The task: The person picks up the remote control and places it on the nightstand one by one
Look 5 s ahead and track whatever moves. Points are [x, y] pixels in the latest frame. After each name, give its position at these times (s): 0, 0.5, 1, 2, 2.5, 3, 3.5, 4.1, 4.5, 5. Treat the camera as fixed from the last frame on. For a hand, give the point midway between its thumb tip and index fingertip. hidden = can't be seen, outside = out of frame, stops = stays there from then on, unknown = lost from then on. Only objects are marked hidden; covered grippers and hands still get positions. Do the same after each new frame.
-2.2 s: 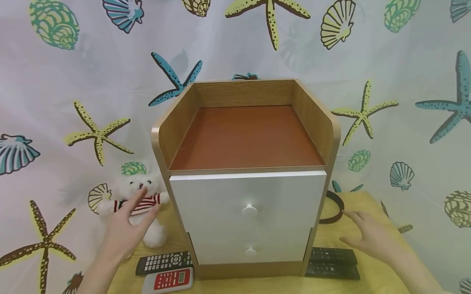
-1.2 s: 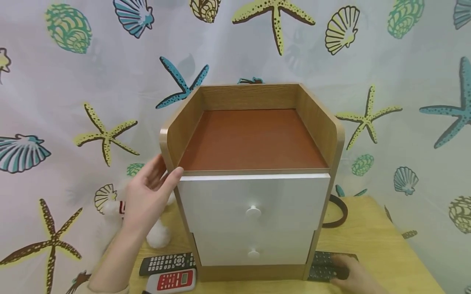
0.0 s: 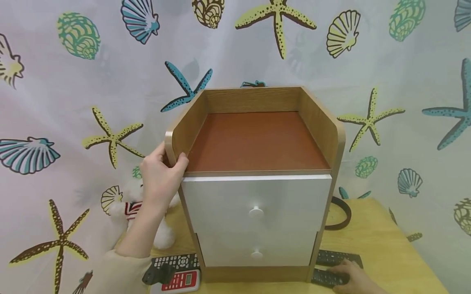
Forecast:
slim black remote with a green button: [333, 279] [335, 282] [339, 283] [354, 270] [353, 274] [323, 248] [292, 204] [262, 158] [259, 148] [258, 150]
right hand: [308, 267] [309, 268] [313, 270] [329, 259] [325, 260] [299, 240] [272, 200] [242, 158] [238, 150] [235, 150]

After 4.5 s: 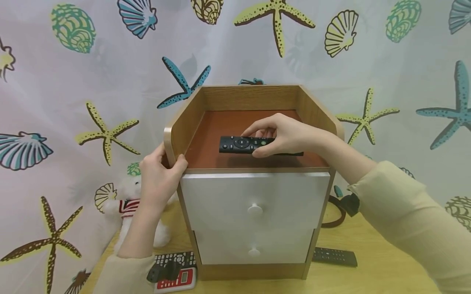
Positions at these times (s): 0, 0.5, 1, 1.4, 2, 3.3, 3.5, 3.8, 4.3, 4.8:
right hand: [236, 148] [233, 148] [231, 147] [231, 145] [236, 136] [353, 161] [363, 173] [353, 195] [329, 221] [315, 237]

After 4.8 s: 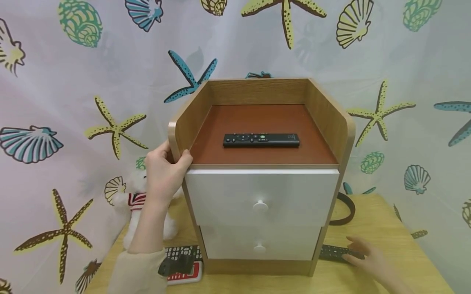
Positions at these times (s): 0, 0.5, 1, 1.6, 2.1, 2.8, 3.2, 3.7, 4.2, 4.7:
long black remote with rounded ends: [341, 254] [341, 254] [340, 252] [339, 252] [339, 252] [339, 255] [341, 254] [352, 248] [360, 256] [368, 248]
right hand: [322, 235] [310, 236] [305, 240] [304, 242] [303, 242] [306, 244] [313, 243] [326, 239] [333, 243] [338, 235]

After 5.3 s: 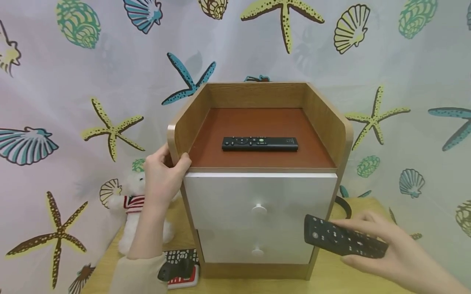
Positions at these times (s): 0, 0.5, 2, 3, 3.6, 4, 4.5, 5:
long black remote with rounded ends: [345, 240] [303, 208] [265, 152] [262, 143] stops
right hand: [316, 230] [277, 204] [238, 152] [235, 143] [239, 137] [252, 127] [290, 119] [322, 133]

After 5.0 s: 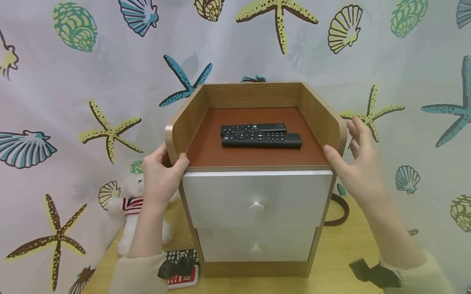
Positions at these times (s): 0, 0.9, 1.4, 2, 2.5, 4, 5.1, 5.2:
left hand: [179, 149] [178, 149] [180, 148] [165, 176] [165, 228] [181, 259] stops
right hand: [317, 131] [304, 147] stops

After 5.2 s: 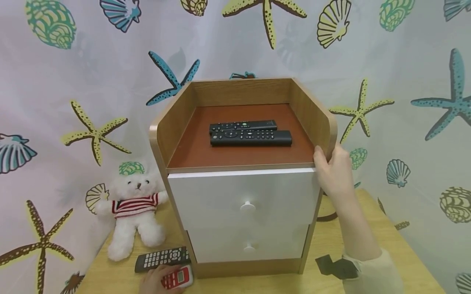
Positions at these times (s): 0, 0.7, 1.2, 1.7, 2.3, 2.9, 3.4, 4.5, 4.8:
red and white remote: [170, 280] [166, 288] [162, 279] [172, 281] [190, 271] [213, 234] [224, 184] [229, 149] [228, 144]
left hand: [175, 265] [170, 268] [170, 261] [180, 264] [199, 259] [220, 229] [227, 187] [231, 148] [232, 144]

